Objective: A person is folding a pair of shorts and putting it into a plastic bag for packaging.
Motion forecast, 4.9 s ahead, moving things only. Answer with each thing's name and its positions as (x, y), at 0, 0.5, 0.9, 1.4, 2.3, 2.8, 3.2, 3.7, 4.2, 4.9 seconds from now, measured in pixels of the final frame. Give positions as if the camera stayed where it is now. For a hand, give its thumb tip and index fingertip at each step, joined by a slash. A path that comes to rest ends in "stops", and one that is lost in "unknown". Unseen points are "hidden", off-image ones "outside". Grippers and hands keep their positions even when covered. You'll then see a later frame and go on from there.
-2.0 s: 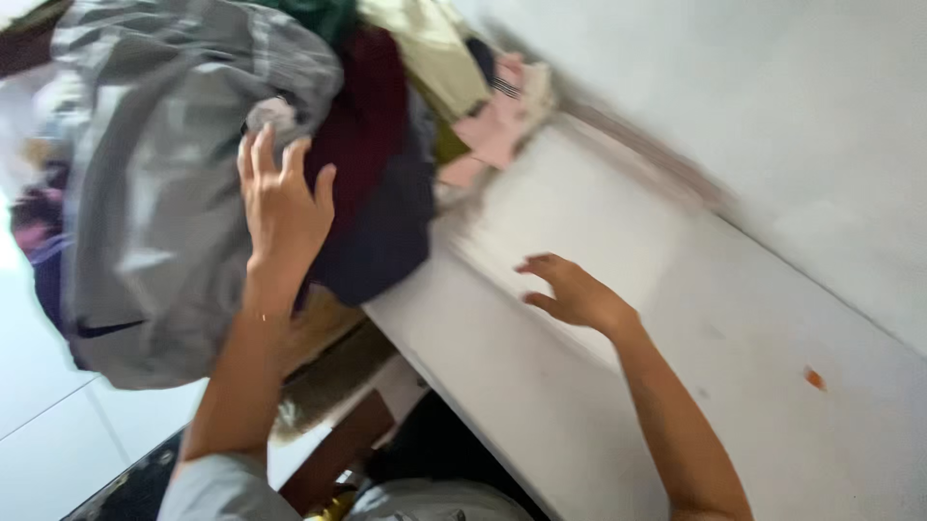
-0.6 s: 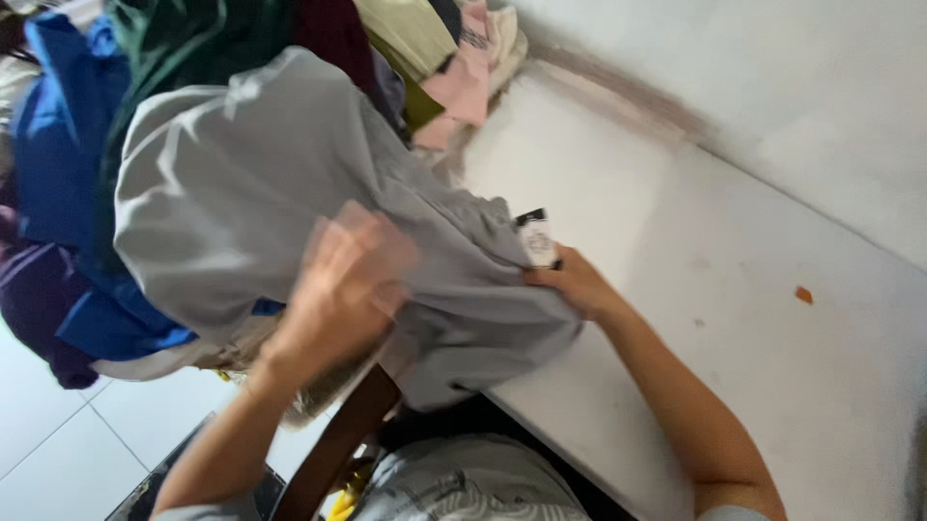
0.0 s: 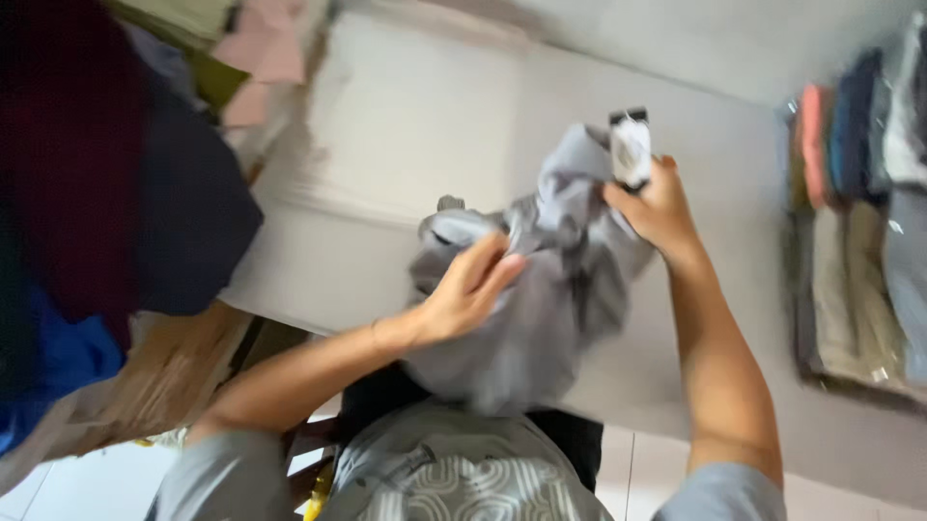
gray shorts: (529, 282) (587, 293) (592, 264) (501, 275) (509, 318) (518, 326) (541, 310) (500, 279) (496, 291) (504, 285)
left hand: (513, 270)/(509, 274) (561, 300)/(545, 217) (578, 349)/(606, 297) (376, 281)/(412, 260) (364, 327)/(377, 303) (442, 290)/(447, 304) (362, 269)/(391, 242) (416, 198)/(400, 200) (374, 200)/(401, 220) (412, 190)/(410, 200)
right hand: (604, 198)/(617, 172) (625, 375)/(651, 342) (613, 303)/(592, 270) (703, 316)/(701, 283) (681, 370)/(681, 352) (696, 334)/(697, 332) (850, 362)/(848, 339) (676, 296)/(722, 277) (659, 280)/(689, 282) (658, 266)/(671, 276)

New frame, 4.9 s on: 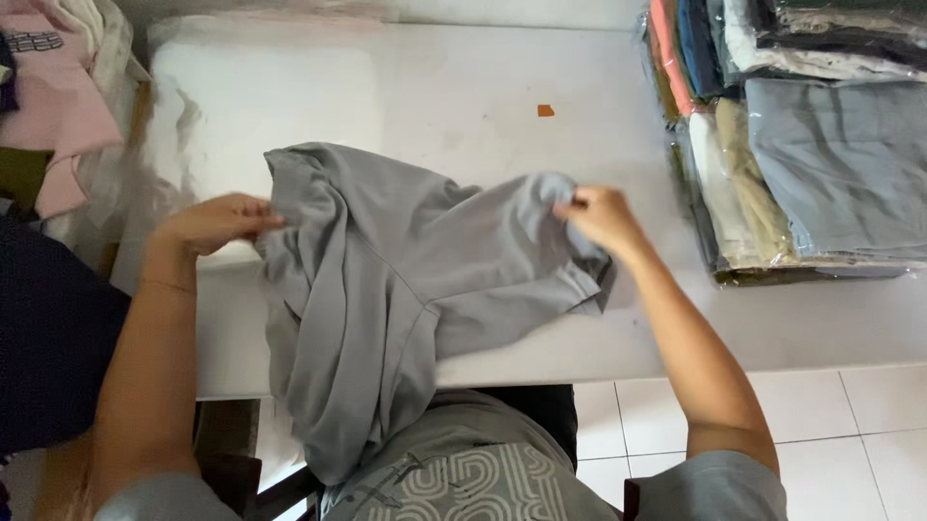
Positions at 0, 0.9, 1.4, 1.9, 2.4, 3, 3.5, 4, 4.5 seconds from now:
gray shorts: (413, 282) (395, 251) (415, 209) (417, 220) (409, 257) (423, 260) (430, 266) (406, 256) (436, 278)
left hand: (284, 216)/(288, 227) (207, 187)/(234, 192) (292, 254)/(301, 238) (302, 280)/(298, 257) (241, 315)/(252, 330) (144, 200)/(206, 221) (327, 246)/(333, 255) (215, 222)/(242, 207) (262, 227)/(293, 234)
right hand: (557, 215)/(573, 221) (423, 211)/(415, 197) (564, 235)/(588, 228) (588, 209)/(600, 201) (600, 279)/(615, 258) (573, 192)/(588, 196) (553, 179)/(572, 164) (473, 149)/(466, 142) (566, 201)/(593, 206)

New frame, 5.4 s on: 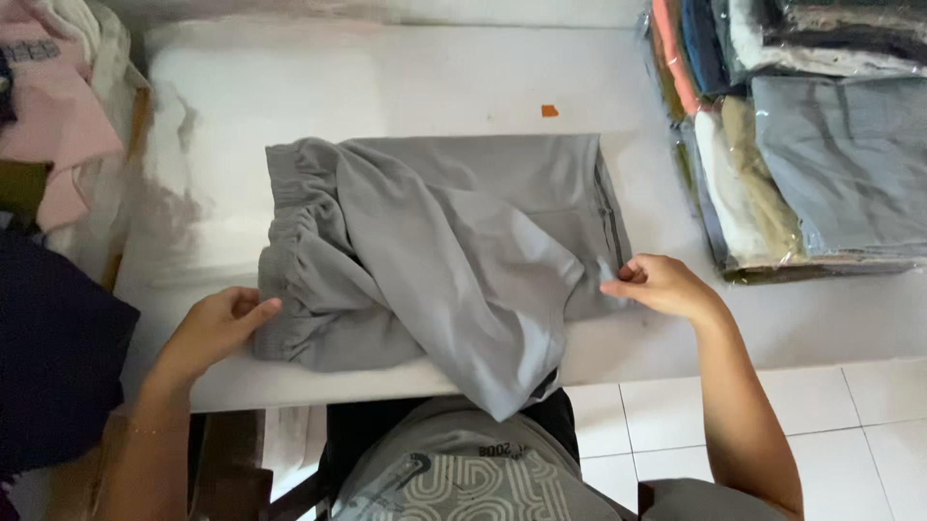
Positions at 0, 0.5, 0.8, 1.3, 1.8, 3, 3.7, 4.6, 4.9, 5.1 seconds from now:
gray shorts: (442, 260) (440, 257) (440, 274) (446, 260) (449, 262) (461, 254) (460, 255) (460, 274) (454, 262) (450, 260)
left hand: (277, 308)/(271, 312) (242, 273)/(238, 283) (280, 269)/(278, 278) (265, 246)/(273, 253) (274, 288)/(291, 270) (317, 227)/(289, 215) (302, 355)/(282, 343) (318, 190)/(296, 190) (288, 167)/(269, 179) (297, 188)/(275, 204)
right hand: (605, 296)/(622, 292) (645, 259)/(657, 242) (557, 375)/(524, 340) (568, 140)/(563, 134) (601, 291)/(614, 281) (621, 163)/(641, 163) (651, 342)/(655, 334) (599, 191)/(616, 178) (570, 168)/(592, 146) (482, 181)/(488, 147)

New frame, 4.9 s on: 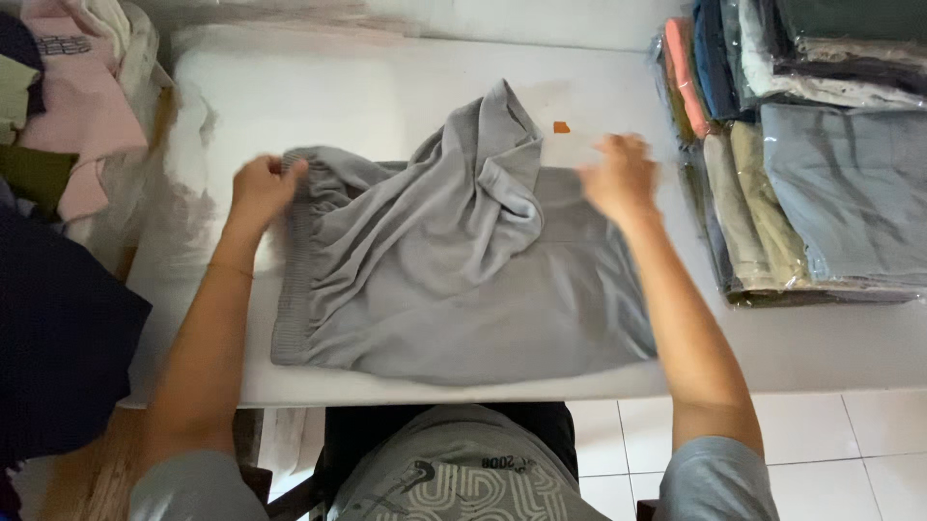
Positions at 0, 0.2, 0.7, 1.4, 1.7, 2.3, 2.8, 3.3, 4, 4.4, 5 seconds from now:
left hand: (303, 166)/(283, 176) (311, 186)/(287, 201) (314, 186)/(303, 212) (240, 156)/(285, 161) (292, 198)/(299, 221) (294, 196)/(306, 205) (291, 169)/(312, 186) (286, 174)/(300, 178) (314, 267)/(292, 268) (297, 243)/(306, 240) (245, 202)/(259, 205)
right hand: (579, 180)/(602, 159) (492, 188)/(500, 155) (651, 323)/(668, 307) (723, 278)/(714, 251) (614, 344)/(620, 330) (618, 196)/(629, 216) (624, 235)/(650, 251) (656, 210)/(653, 217) (627, 305)/(647, 312) (664, 252)/(672, 253) (713, 150)/(727, 145)

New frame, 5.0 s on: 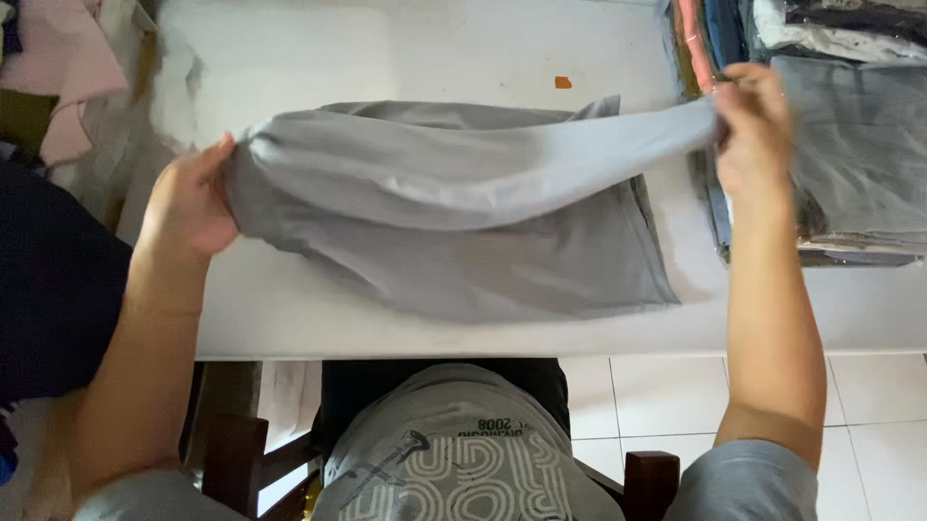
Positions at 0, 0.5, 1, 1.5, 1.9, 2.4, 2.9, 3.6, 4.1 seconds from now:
gray shorts: (463, 205) (463, 219) (475, 223) (475, 221) (473, 219) (473, 224) (470, 223) (466, 220) (462, 218)
left hand: (232, 150)/(246, 154) (307, 260)/(309, 252) (306, 135)/(280, 135) (295, 123)/(282, 127) (441, 209)/(429, 171) (451, 284)/(454, 221) (403, 293)/(412, 268) (323, 144)/(307, 148) (327, 155)/(297, 167)
right hand: (718, 99)/(732, 94) (664, 290)/(670, 277) (615, 145)/(637, 164) (638, 134)/(659, 118) (485, 194)/(490, 165) (570, 163)/(599, 139) stops

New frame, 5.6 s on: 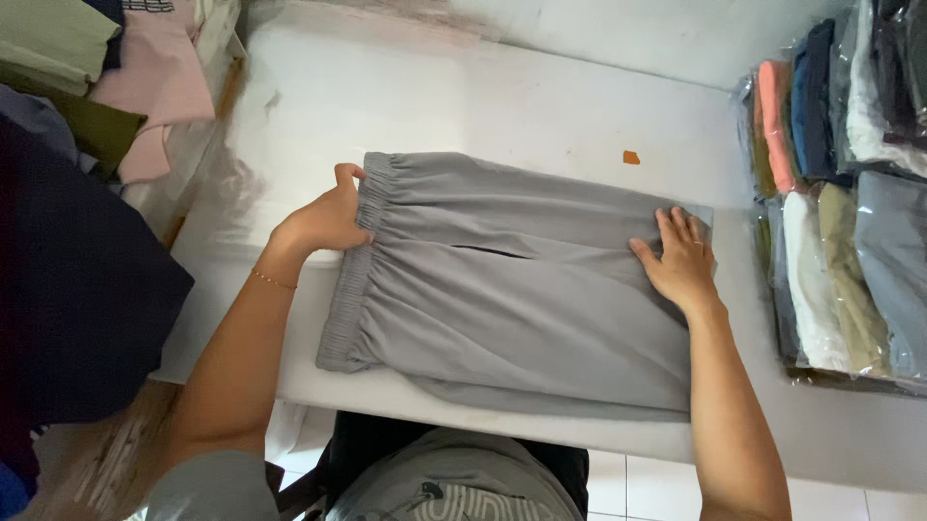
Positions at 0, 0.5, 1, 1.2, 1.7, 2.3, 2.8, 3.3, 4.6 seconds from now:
gray shorts: (514, 287) (515, 289) (516, 286) (516, 288) (529, 295) (535, 290) (535, 297) (530, 298) (515, 264)
left hand: (367, 251)/(360, 194) (371, 250)/(385, 213) (371, 255)/(384, 212) (373, 253)/(386, 210) (440, 306)/(450, 271) (384, 390)/(394, 373) (352, 378)/(382, 366) (319, 348)/(343, 332) (372, 165)/(360, 142)
right hand: (636, 244)/(662, 221) (635, 244)/(661, 221) (635, 245)/(661, 221) (635, 246)/(661, 221) (639, 272)/(660, 232) (707, 413)/(703, 391) (735, 435)/(720, 416) (729, 423)/(723, 416) (689, 236)/(729, 208)

